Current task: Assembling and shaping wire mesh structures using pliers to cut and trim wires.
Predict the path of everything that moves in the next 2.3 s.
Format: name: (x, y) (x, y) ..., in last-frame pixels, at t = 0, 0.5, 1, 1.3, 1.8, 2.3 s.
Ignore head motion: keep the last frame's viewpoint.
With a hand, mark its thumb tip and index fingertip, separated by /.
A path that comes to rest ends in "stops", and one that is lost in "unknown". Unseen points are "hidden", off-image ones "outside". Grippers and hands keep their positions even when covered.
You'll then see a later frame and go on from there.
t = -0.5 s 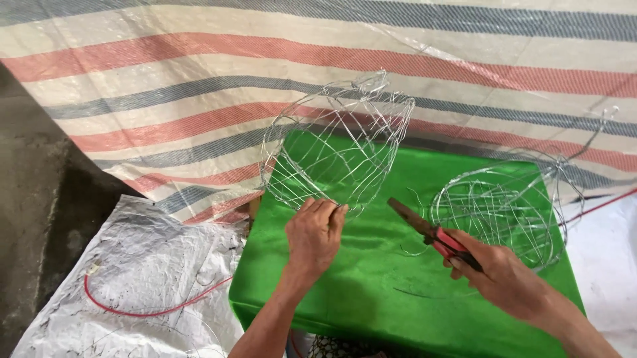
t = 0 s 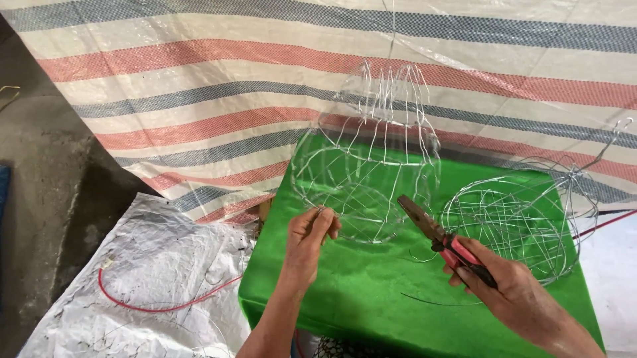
bell-shaped wire cage: (368, 161) (388, 177) (388, 176) (389, 176) (384, 175) (382, 174)
red-handled pliers: (443, 240) (445, 247) (460, 245) (464, 247) (442, 243) (439, 243)
left hand: (329, 213)/(338, 230) (341, 216)/(347, 232) (356, 230)/(367, 243) (358, 231)/(369, 242) (342, 252)/(330, 235) (393, 240)/(391, 217)
right hand: (459, 274)/(444, 244) (469, 281)/(457, 240) (488, 278)/(473, 238) (496, 280)/(479, 239) (472, 269)/(455, 236) (463, 273)/(450, 238)

